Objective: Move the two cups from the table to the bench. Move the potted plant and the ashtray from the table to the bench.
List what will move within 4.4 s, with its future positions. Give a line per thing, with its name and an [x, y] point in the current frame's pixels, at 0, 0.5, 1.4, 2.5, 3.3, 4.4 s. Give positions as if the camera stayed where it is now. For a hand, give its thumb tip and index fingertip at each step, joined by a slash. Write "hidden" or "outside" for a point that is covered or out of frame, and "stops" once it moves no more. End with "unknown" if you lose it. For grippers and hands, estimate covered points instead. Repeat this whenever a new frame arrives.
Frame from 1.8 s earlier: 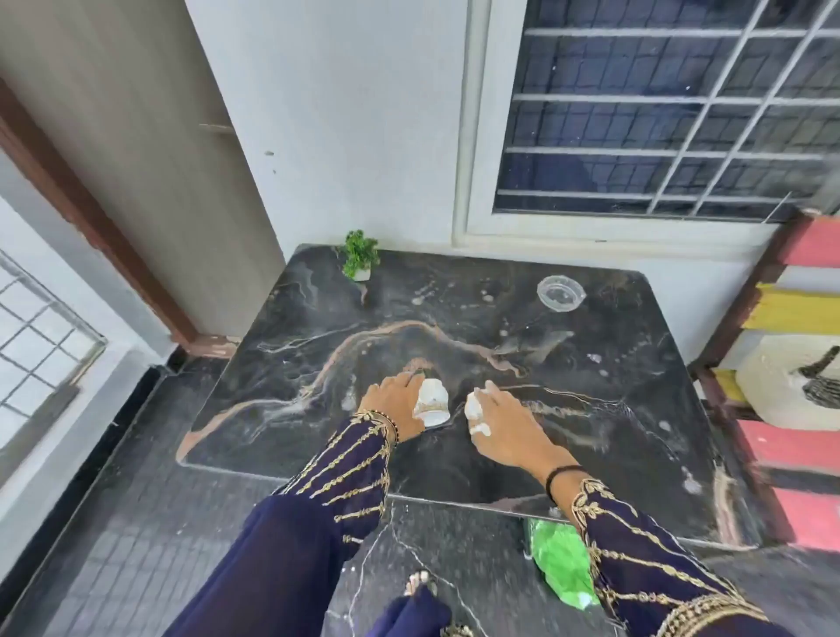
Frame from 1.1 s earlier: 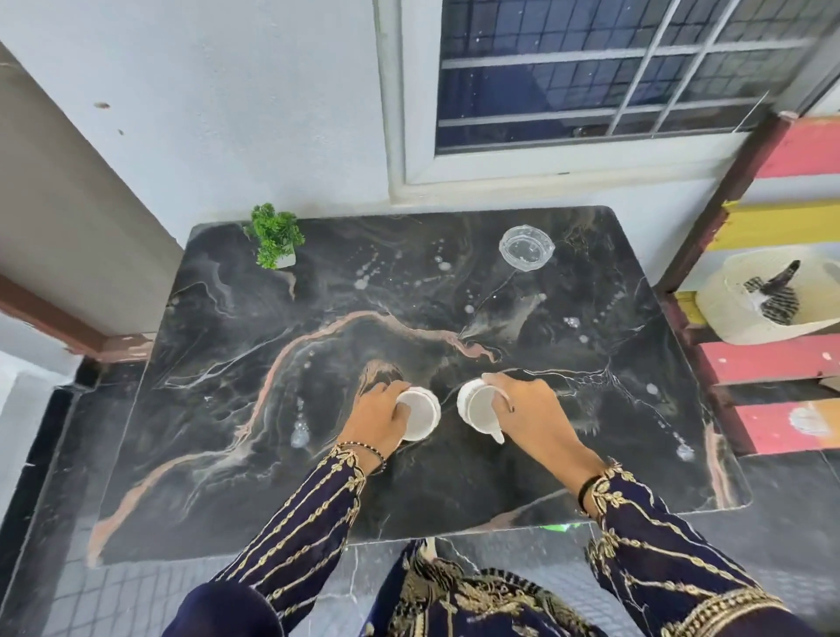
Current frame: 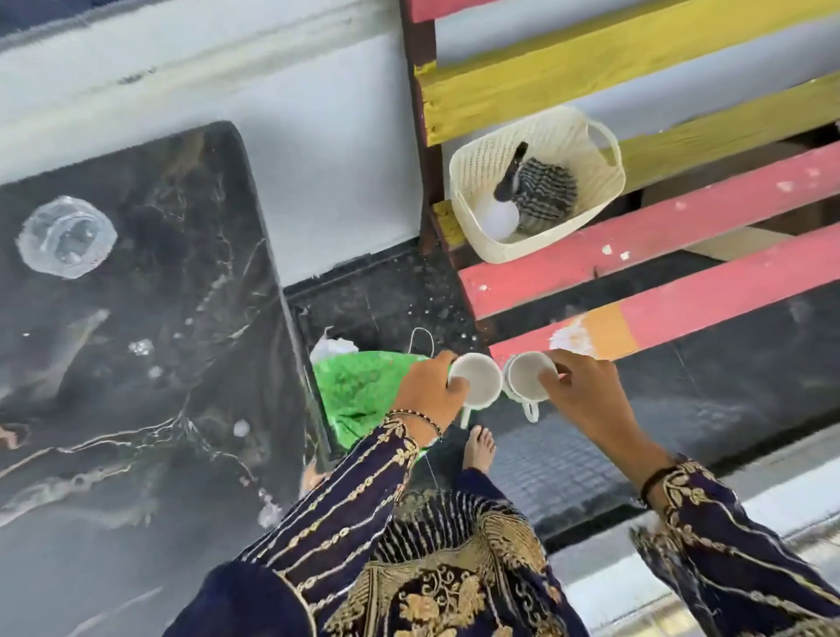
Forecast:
white cup: [475, 381] [523, 364] stops
white cup: [529, 377] [566, 350] hidden hidden hidden hidden
small potted plant: outside outside outside outside outside [307, 246]
clear glass ashtray: [66, 236] [66, 236] [66, 236] [66, 236] [51, 243] [421, 271]
left hand: [455, 379]/[455, 365] [511, 359]/[500, 348] [469, 350]/[454, 337] outside outside [274, 247]/[284, 216]
right hand: [545, 374]/[538, 362] [581, 346]/[575, 337] [498, 324]/[494, 318] outside [11, 252]/[35, 251] [447, 276]/[456, 288]

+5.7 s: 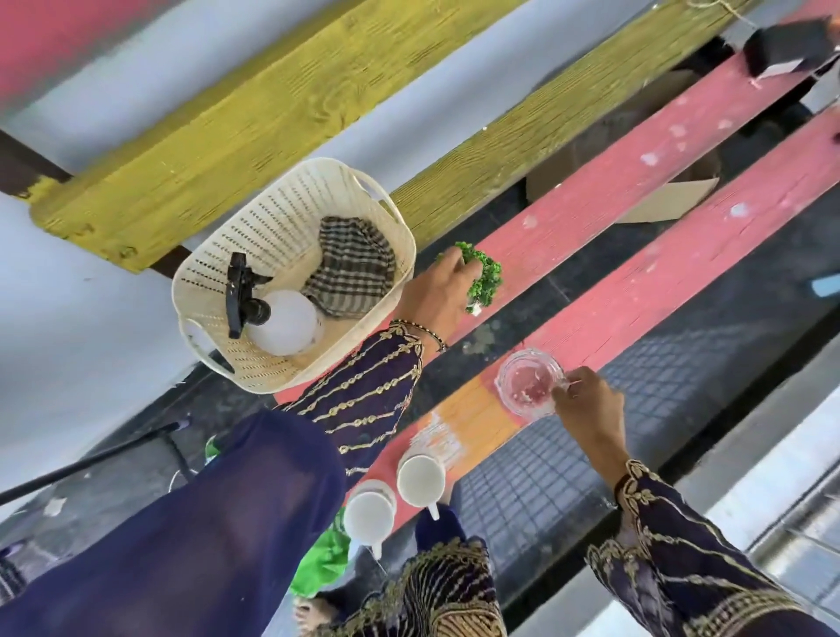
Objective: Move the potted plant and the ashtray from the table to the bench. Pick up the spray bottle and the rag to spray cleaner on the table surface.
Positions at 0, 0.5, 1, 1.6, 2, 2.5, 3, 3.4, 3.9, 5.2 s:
white spray bottle with black nozzle: [273, 317] [273, 317] [274, 310] [339, 275] [349, 266] [262, 305] outside hidden hidden outside
checkered rag: [352, 267] [352, 267] [352, 267] [352, 267] [324, 254] [149, 364] hidden hidden hidden hidden
left hand: [461, 292]/[474, 269] [439, 296]/[445, 270] [200, 340]/[214, 329] [287, 292]/[288, 288] [306, 296]/[300, 300] [67, 354]/[75, 319] unknown
right hand: [559, 390]/[565, 382] [506, 334]/[522, 308] [260, 340]/[281, 268] [278, 281]/[296, 232] [290, 270]/[304, 218] [94, 379]/[102, 297] unknown

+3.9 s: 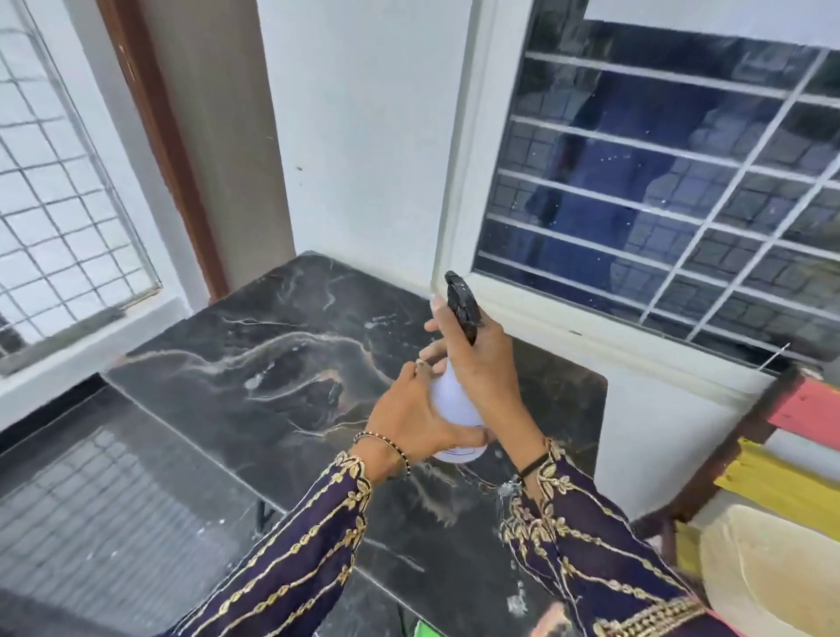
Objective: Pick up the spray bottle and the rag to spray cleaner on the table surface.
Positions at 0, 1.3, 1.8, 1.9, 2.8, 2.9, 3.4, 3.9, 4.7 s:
white spray bottle with black nozzle: [457, 394] [357, 361] [350, 404] [352, 413] [448, 432] [444, 416] [455, 373] [504, 417] [493, 535]
checkered rag: hidden [143, 281] [106, 336] [106, 346] [252, 337] [267, 326] [306, 306] [317, 320] [272, 392]
left hand: [492, 435]/[455, 361] [179, 295]/[164, 277] [141, 340]/[119, 325] [142, 347]/[120, 333] [273, 336]/[257, 322] [286, 327]/[273, 311] [321, 310]/[313, 296] [333, 324]/[325, 307] [295, 391]/[285, 366]
right hand: [434, 302]/[430, 324] [306, 270]/[327, 318] [280, 309]/[300, 357] [279, 320]/[303, 369] [398, 319]/[417, 358] [399, 307]/[411, 354] [427, 270]/[436, 316] [487, 306]/[486, 352] [450, 403]/[463, 455]

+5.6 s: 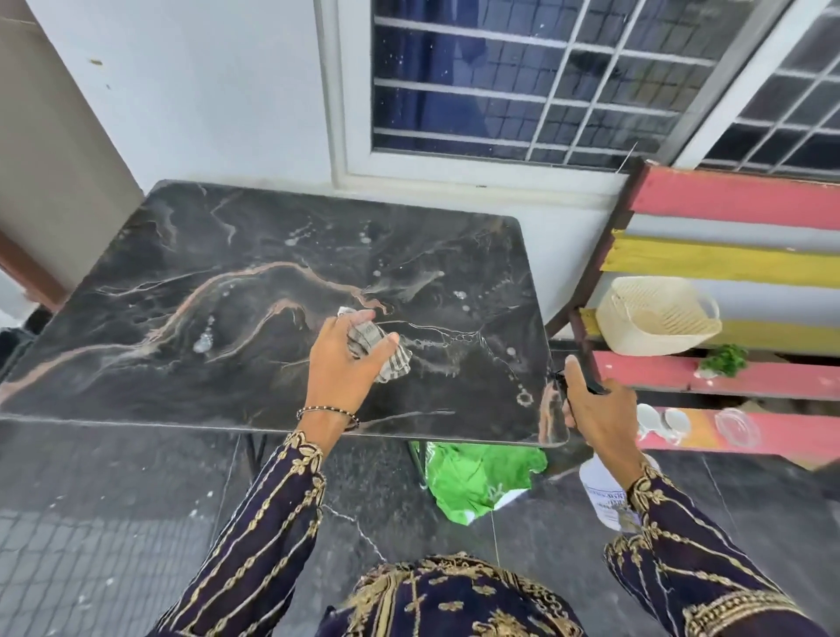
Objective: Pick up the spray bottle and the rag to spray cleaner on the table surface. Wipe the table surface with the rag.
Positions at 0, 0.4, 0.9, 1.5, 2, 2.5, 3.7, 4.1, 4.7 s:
white spray bottle with black nozzle: [608, 483] [606, 441] [591, 333] [571, 274] [600, 281] [657, 279] [642, 312] [642, 312] hidden
checkered rag: [375, 345] [416, 322] [488, 282] [529, 245] [571, 236] [619, 262] [624, 285] [591, 296] [398, 349]
left hand: [394, 337]/[377, 316] [437, 313]/[420, 293] [500, 275]/[483, 258] [535, 242]/[522, 227] [581, 234]/[568, 222] [622, 260]/[619, 249] [629, 279]/[626, 272] [593, 293]/[596, 280] [373, 346]/[388, 331]
right hand: [570, 357]/[571, 410] [579, 325]/[576, 373] [561, 244]/[559, 291] [550, 194]/[544, 238] [582, 208]/[574, 252] [645, 257]/[653, 253] [630, 302]/[646, 292] [576, 305]/[563, 256] [386, 344]/[394, 340]

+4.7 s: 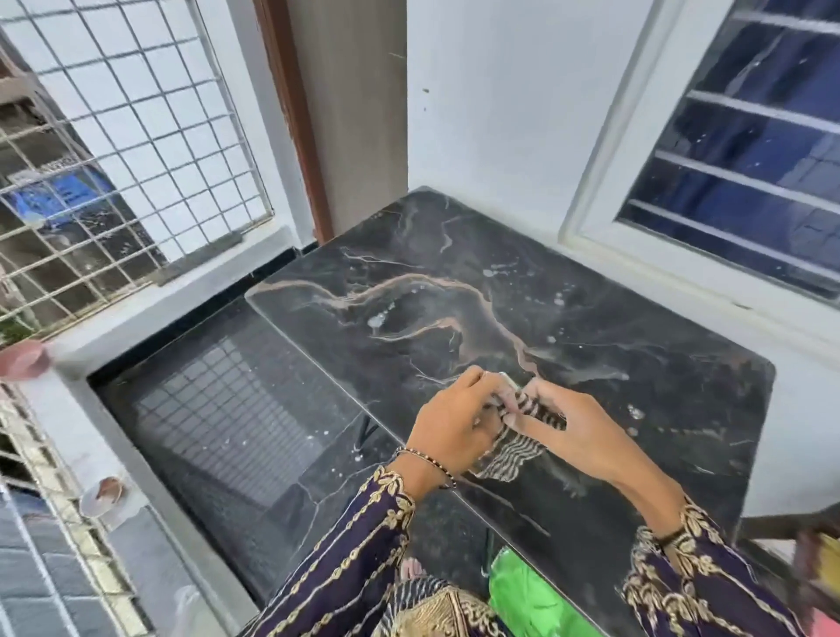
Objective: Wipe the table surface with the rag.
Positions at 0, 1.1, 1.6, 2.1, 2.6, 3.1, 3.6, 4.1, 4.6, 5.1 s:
checkered rag: [516, 431] [338, 282] [348, 272] [280, 294] [387, 220] [425, 199] [445, 210] [368, 246] [318, 326] [404, 270]
left hand: [492, 413]/[515, 407] [269, 269]/[277, 264] [250, 259]/[254, 251] [244, 257]/[249, 248] [353, 247]/[361, 229] [365, 257]/[379, 218] [365, 260]/[380, 221] [333, 249]/[346, 236] [314, 274]/[324, 264] [375, 276]/[375, 246]
right hand: [507, 418]/[519, 419] [354, 266]/[359, 270] [317, 279]/[332, 262] [249, 311]/[244, 294] [369, 223]/[368, 208] [403, 196]/[406, 186] [423, 209]/[428, 196] [336, 254]/[343, 249] [293, 343]/[285, 322] [384, 280]/[378, 265]

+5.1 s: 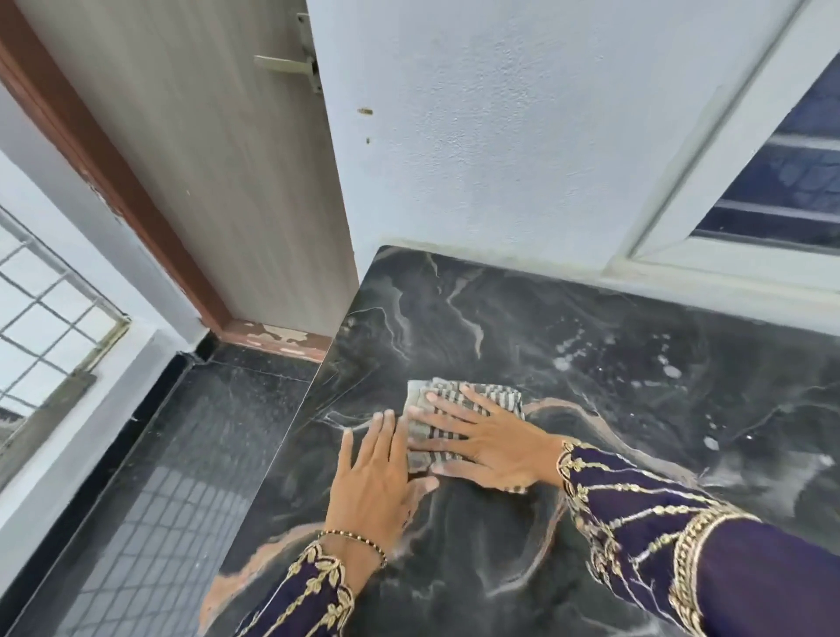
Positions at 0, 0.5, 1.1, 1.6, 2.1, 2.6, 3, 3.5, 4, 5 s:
checkered rag: [462, 427] [474, 279] [531, 303] [517, 470] outside [577, 580] [584, 375] [567, 300] [622, 328] outside
left hand: [432, 470]/[399, 408] [449, 428]/[398, 345] [455, 428]/[400, 347] [477, 503]/[456, 447] outside/[446, 605] [533, 611]/[504, 538] [575, 440]/[517, 364] [563, 422]/[496, 342] [566, 423]/[500, 341] outside
right hand: [440, 459]/[410, 432] [450, 287]/[437, 264] [500, 313]/[489, 283] [475, 512]/[455, 463] outside [539, 618]/[502, 563] [549, 393]/[532, 365] [541, 308]/[524, 283] [587, 338]/[578, 306] outside

